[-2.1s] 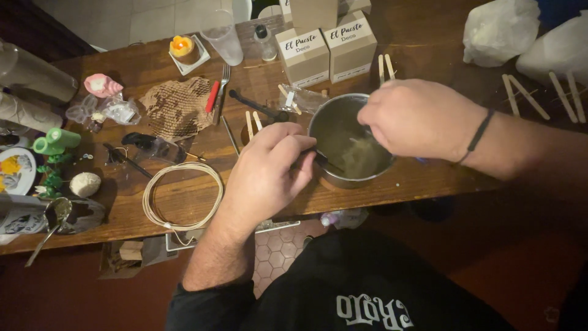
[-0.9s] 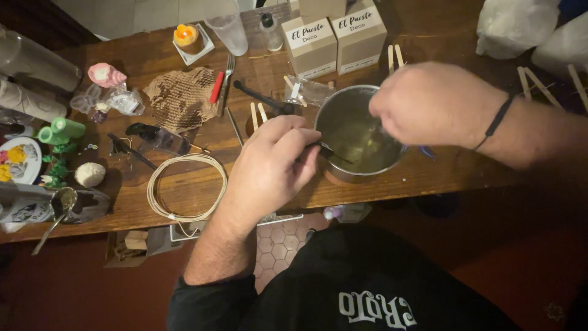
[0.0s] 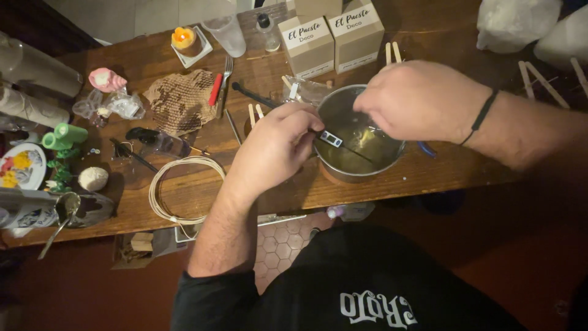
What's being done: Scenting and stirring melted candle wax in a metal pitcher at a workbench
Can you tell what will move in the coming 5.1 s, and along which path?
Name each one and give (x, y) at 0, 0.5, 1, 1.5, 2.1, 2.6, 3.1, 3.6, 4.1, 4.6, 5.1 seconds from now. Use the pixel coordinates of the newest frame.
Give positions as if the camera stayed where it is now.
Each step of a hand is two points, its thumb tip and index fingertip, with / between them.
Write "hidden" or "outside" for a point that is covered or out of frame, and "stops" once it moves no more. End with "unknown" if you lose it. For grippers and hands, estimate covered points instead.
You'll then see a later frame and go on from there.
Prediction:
left hand: (306, 136)/(318, 128) (305, 135)/(316, 127) (304, 135)/(315, 129) (306, 141)/(318, 134) (313, 157)/(321, 137) (320, 143)/(321, 128) (320, 144)/(319, 132) (323, 152)/(325, 138) (326, 153)/(329, 140) (327, 154)/(328, 142) (321, 161)/(325, 145)
right hand: (373, 110)/(372, 116) (372, 117)/(374, 125) (371, 122)/(380, 131) (380, 119)/(390, 123) (380, 122)/(384, 130) (414, 98)/(408, 100) (421, 87)/(413, 93) (418, 89)/(416, 96) (407, 108)/(392, 109) (419, 110)/(404, 108) (410, 107)/(394, 111)

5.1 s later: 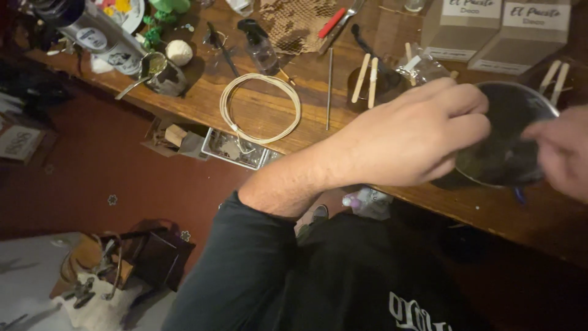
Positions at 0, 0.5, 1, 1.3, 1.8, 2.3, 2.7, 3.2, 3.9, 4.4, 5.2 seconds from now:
black digital probe thermometer: hidden hidden hidden (446, 150) (444, 146) (439, 138) (437, 135) (438, 133) (441, 132) (440, 129) (441, 120)
wooden-handled stirring spatula: hidden hidden hidden (483, 135) (472, 129) (463, 132) (455, 135) (461, 148) (456, 138) (459, 141) (477, 152)
left hand: (450, 145)/(473, 132) (446, 149)/(471, 136) (450, 145)/(468, 136) (444, 143)/(466, 136) (442, 137)/(463, 133) (431, 132)/(460, 125) (423, 127)/(458, 120) (427, 122)/(455, 121) (432, 119)/(461, 118) (427, 119)/(458, 115) (427, 100)/(451, 99)
right hand: (541, 141)/(518, 137) (535, 139)/(521, 139) (515, 145)/(514, 153) (522, 143)/(523, 147) (502, 138)/(500, 143) (498, 139)/(488, 148) (499, 137)/(494, 149) (501, 140)/(500, 155) (498, 131)/(494, 141) (506, 131)/(493, 143) (551, 163)/(563, 155)

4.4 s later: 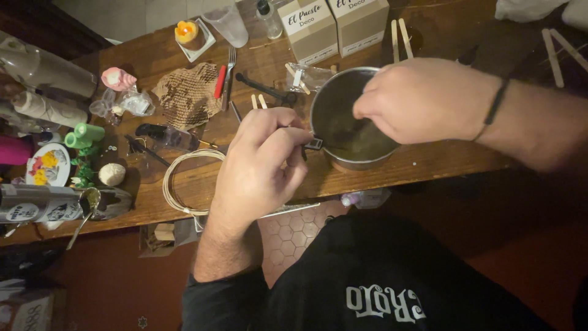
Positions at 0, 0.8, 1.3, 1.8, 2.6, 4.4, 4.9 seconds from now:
black digital probe thermometer: (314, 143) (317, 131) (333, 126) stops
wooden-handled stirring spatula: (358, 129) (377, 129) stops
white plastic bag of wax: (528, 9) (528, 9) (528, 9) (528, 9) (528, 9) (513, 138) (451, 138)
left hand: (291, 147)/(304, 135) (290, 127)/(303, 120) (303, 123)/(314, 117) (296, 178)/(280, 186) (306, 199)/(313, 211) (342, 238)/(330, 231) (459, 198)/(444, 159)
right hand: (375, 110)/(376, 121) (421, 117)/(424, 106) (496, 168)/(491, 157) (488, 200)/(479, 190) (476, 183)/(475, 171) (565, 107)/(584, 138) (486, 144)/(479, 145)

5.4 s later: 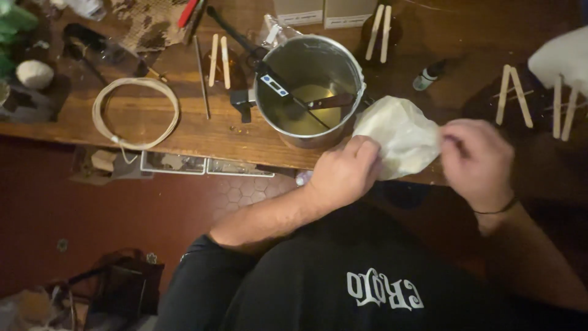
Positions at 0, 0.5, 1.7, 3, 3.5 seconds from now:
left hand: (377, 160)/(370, 151) (380, 182)/(401, 174) (360, 182)/(367, 181) (383, 192)/(372, 200) (376, 188)/(368, 191)
right hand: (450, 136)/(442, 133) (466, 138)/(483, 132) (436, 189)/(428, 118) (385, 165)/(383, 165) (411, 147)/(398, 133)

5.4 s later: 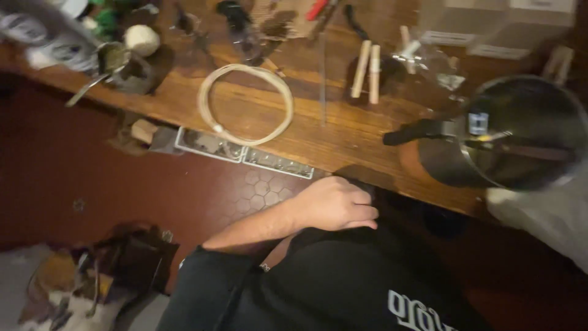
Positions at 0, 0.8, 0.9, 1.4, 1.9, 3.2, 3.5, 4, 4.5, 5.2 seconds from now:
white plastic bag of wax: (547, 221) (547, 221) (547, 221) (547, 221) (547, 221) (572, 201) (566, 201) (572, 202) (580, 204) (584, 205)
left hand: (378, 230)/(368, 216) (454, 251)/(453, 244) (466, 260)/(471, 251) (472, 263)/(478, 256) (574, 274)/outside (555, 244)/(558, 227) (552, 244)/(549, 235) (548, 247)/(562, 217) (551, 248)/(554, 234) (539, 251)/(556, 242)
right hand: (544, 246)/(534, 230) outside outside outside outside outside outside/(583, 226) outside outside outside

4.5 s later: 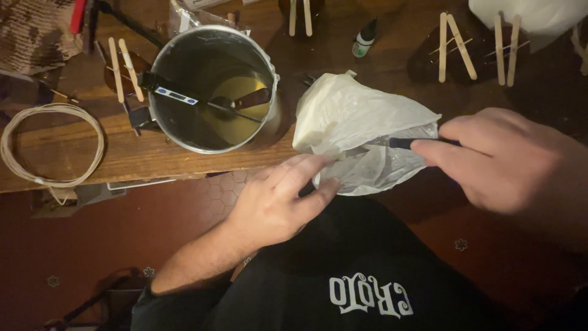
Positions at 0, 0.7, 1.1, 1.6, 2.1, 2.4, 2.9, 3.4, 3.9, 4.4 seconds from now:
black-handled knife: (393, 143) (385, 148) (458, 133) (413, 69) (376, 18) (253, 47) (209, 78) (214, 90) (208, 84) (223, 62)
chunk of white wax: hidden hidden (375, 136) (331, 93) (293, 56) (228, 65) (207, 76) (230, 76) (231, 83) (201, 92)
left hand: (332, 188)/(327, 174) (324, 194)/(333, 180) (299, 199)/(300, 183) (213, 184)/(216, 175) (165, 181)/(154, 175) (165, 182)/(156, 172) (207, 118)/(200, 84) (224, 101)/(225, 84) (217, 104)/(215, 77) (165, 127)/(193, 82)
right hand: (447, 150)/(417, 144) (425, 153)/(396, 147) (516, 131)/(514, 117) unknown

